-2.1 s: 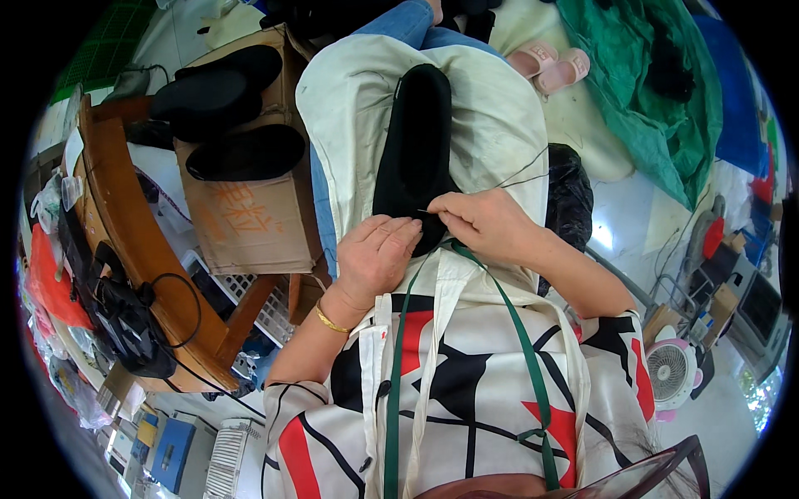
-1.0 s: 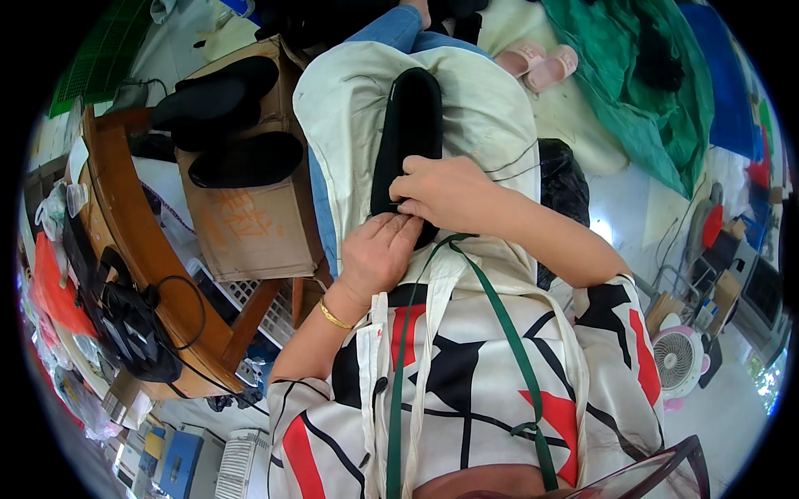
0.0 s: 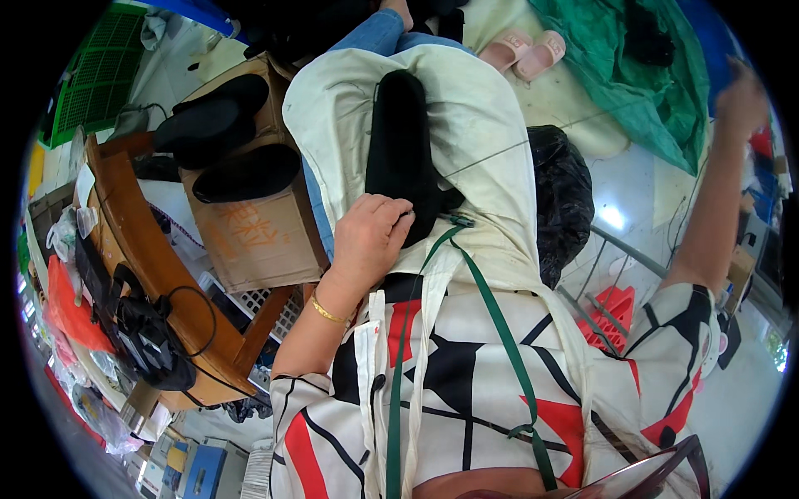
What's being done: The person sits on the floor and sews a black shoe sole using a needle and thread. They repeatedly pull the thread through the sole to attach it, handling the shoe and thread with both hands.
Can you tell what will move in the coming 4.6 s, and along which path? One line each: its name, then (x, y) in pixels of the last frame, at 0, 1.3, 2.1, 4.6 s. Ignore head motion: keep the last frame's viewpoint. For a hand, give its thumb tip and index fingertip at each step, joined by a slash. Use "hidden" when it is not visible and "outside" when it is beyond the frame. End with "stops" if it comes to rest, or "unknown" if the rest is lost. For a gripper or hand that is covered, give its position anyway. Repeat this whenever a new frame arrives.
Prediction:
black cloth shoe: (401, 152) (397, 150) (394, 148) (340, 127)
needle with black thread: hidden (406, 209) (389, 200) hidden
left hand: (407, 218)/(407, 209) (398, 217)/(390, 212) (401, 221)/(398, 209) (287, 179)/(265, 168)

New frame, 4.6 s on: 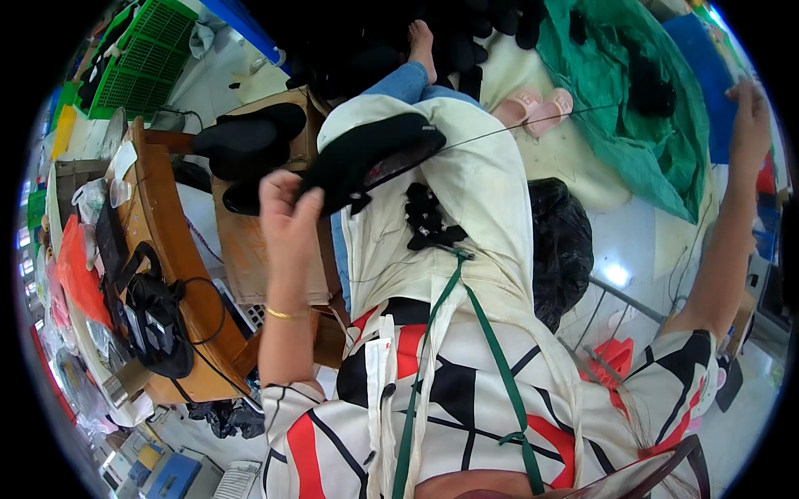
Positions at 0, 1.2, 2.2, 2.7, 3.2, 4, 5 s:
black cloth shoe: (368, 158) (382, 194) (381, 194) (389, 218) (369, 172) (394, 202) (383, 219)
needle with black thread: hidden (359, 153) (388, 177) (351, 145) (363, 177) (487, 189) (360, 179)
left hand: (318, 195)/(301, 181) (358, 187)/(349, 177) (348, 180)/(343, 173) (359, 184)/(342, 169) (348, 182)/(340, 172) (373, 157)/(343, 166) (343, 174)/(343, 177)

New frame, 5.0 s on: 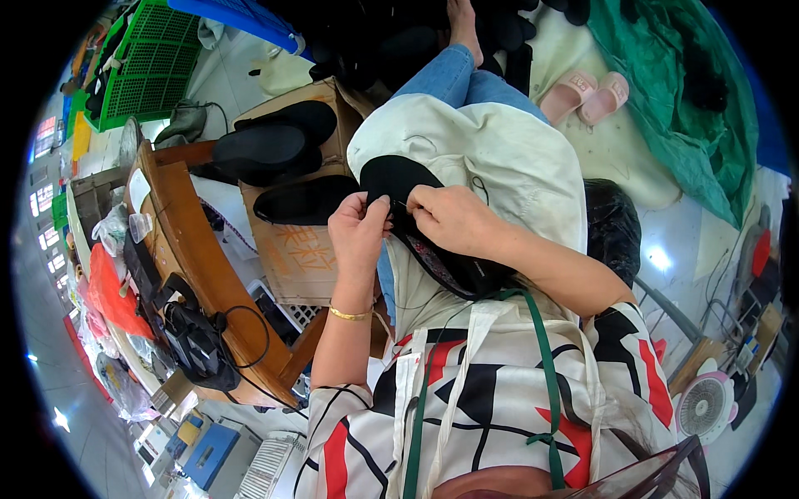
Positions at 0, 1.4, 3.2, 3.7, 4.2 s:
black cloth shoe: (431, 247) (422, 243) (435, 225) (441, 237) (438, 230)
needle with black thread: (404, 203) (405, 200) (439, 166) (381, 144) (396, 165)
left hand: (384, 197)/(384, 198) (387, 192)/(384, 204) (395, 211)/(386, 187) (409, 210)/(389, 190) (405, 207)/(389, 188)
right hand: (420, 210)/(419, 207) (417, 206)/(418, 200) (453, 173)/(446, 167) (379, 135)/(381, 156) (399, 142)/(403, 170)

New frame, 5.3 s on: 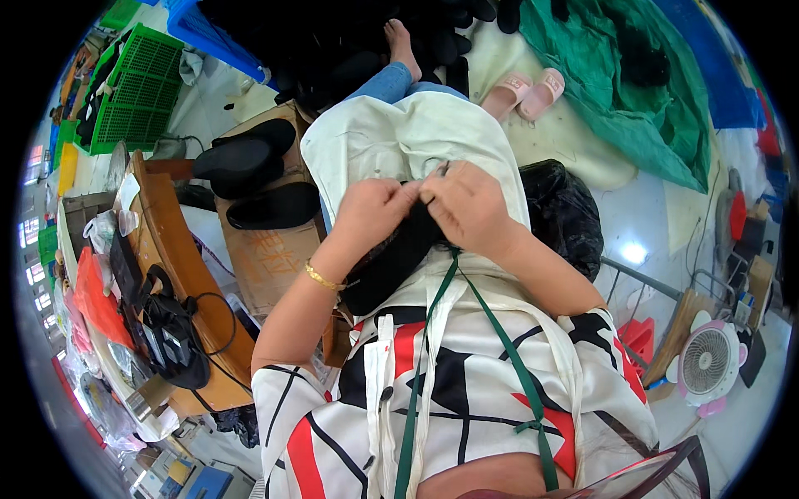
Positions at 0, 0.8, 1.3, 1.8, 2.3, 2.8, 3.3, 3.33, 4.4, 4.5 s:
black cloth shoe: (393, 258) (397, 257) (396, 252) (403, 248) (406, 247) (409, 246) (405, 246) (405, 245) (399, 250) (399, 251)
needle with black thread: (422, 187) (415, 208) (410, 199) (465, 182) (660, 189) (664, 195) (520, 175) (501, 180) (412, 200) (414, 200)
left hand: (409, 202)/(403, 203) (408, 211)/(401, 218) (402, 205)/(400, 210) (401, 210)/(402, 212) (402, 206)/(398, 214) (415, 203)/(399, 197) (406, 197)/(404, 186) (406, 196)/(402, 185) (407, 209)/(405, 215) (405, 203)/(404, 210)
right hand: (433, 194)/(432, 189) (431, 207)/(432, 202) (426, 201)/(425, 199) (474, 156)/(469, 158) (676, 184)/(673, 184) (681, 185)/(680, 186) (528, 178)/(528, 166) (512, 188)/(512, 173) (426, 199)/(428, 200) (427, 200)/(428, 198)

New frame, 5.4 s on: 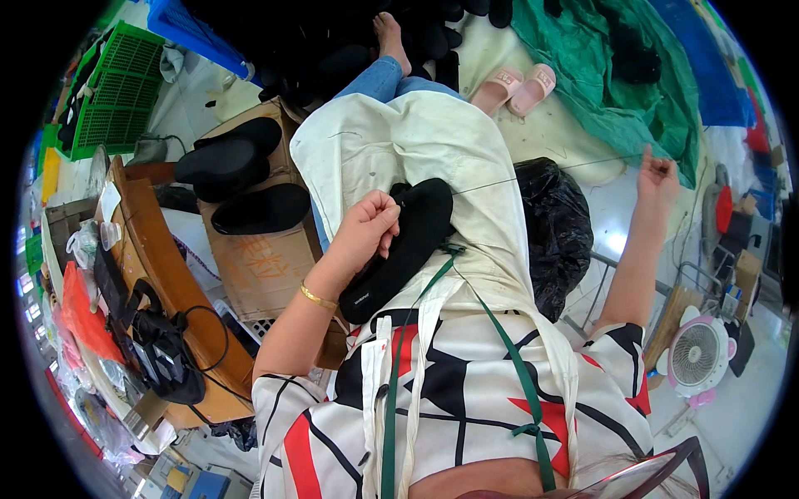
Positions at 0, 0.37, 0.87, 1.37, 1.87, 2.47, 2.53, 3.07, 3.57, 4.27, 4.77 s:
black cloth shoe: (402, 249) (404, 250) (396, 248) (397, 247) (397, 250) (402, 249) (403, 249) (400, 251) (398, 252) (403, 254) (408, 206)
needle with black thread: (647, 158) (651, 168) (725, 134) (730, 121) (437, 199) (444, 202) (444, 202) hidden hidden (454, 216) (525, 145)
small metal scissors: hidden hidden hidden hidden hidden (459, 246) (462, 244) (424, 202) (423, 204) hidden hidden
left hand: (398, 210)/(395, 216) (407, 215)/(402, 212) (405, 200)/(401, 198) (410, 195)/(402, 196) (400, 192)/(400, 197) (402, 193)/(402, 198) (403, 193)/(403, 199) (405, 195)/(407, 201) (408, 196)/(408, 202) (412, 226)/(412, 230) (412, 238)/(404, 229)
right hand: (670, 159)/(665, 162) (672, 168)/(668, 171) (749, 141)/(745, 135) (721, 90)/(710, 95) (451, 206)/(455, 198) (482, 251)/(477, 241) (482, 248)/(477, 236) (429, 211)/(445, 204) (428, 211)/(444, 206) (464, 219)/(465, 212) (537, 162)/(527, 156)

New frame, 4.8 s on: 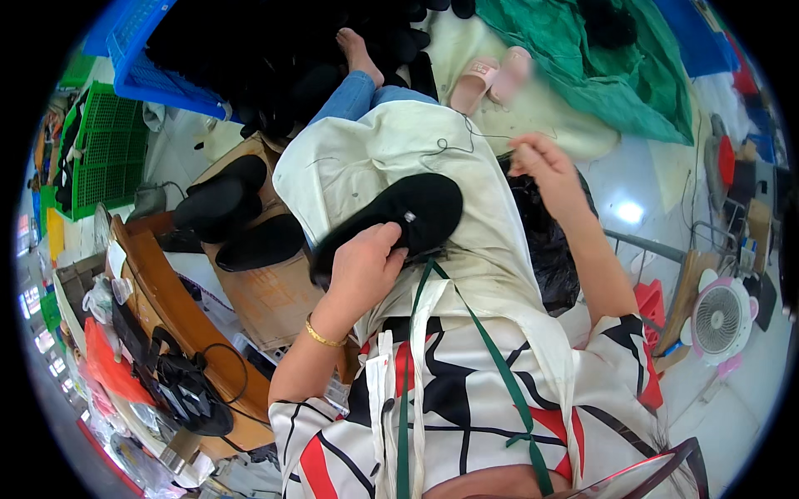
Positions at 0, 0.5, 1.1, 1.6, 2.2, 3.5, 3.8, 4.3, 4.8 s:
black cloth shoe: (393, 221) (386, 230) (527, 25) hidden hidden hidden hidden hidden hidden
needle with black thread: (504, 137) (442, 195) (454, 196) (468, 197) (446, 187) (394, 209) (403, 212) (408, 216) (409, 254)
small black bow with rhinestone: hidden hidden hidden hidden hidden (393, 239) (396, 240) (394, 234) (395, 261)
left hand: (403, 252)/(393, 244) (413, 245)/(395, 250) (380, 228)/(380, 217) (442, 234)/(443, 191) (322, 217)/(324, 228) (389, 244)/(392, 238) (392, 249)/(394, 238) (390, 245)/(392, 237) (386, 268)/(388, 255)
right hand: (517, 153)/(507, 148) (439, 206)/(451, 215) (587, 76)/(563, 86) (441, 251)/(439, 262) (649, 171)/(648, 179) (398, 199)/(405, 222) (403, 209)/(401, 223) (404, 223)/(402, 226) (425, 252)/(422, 250)

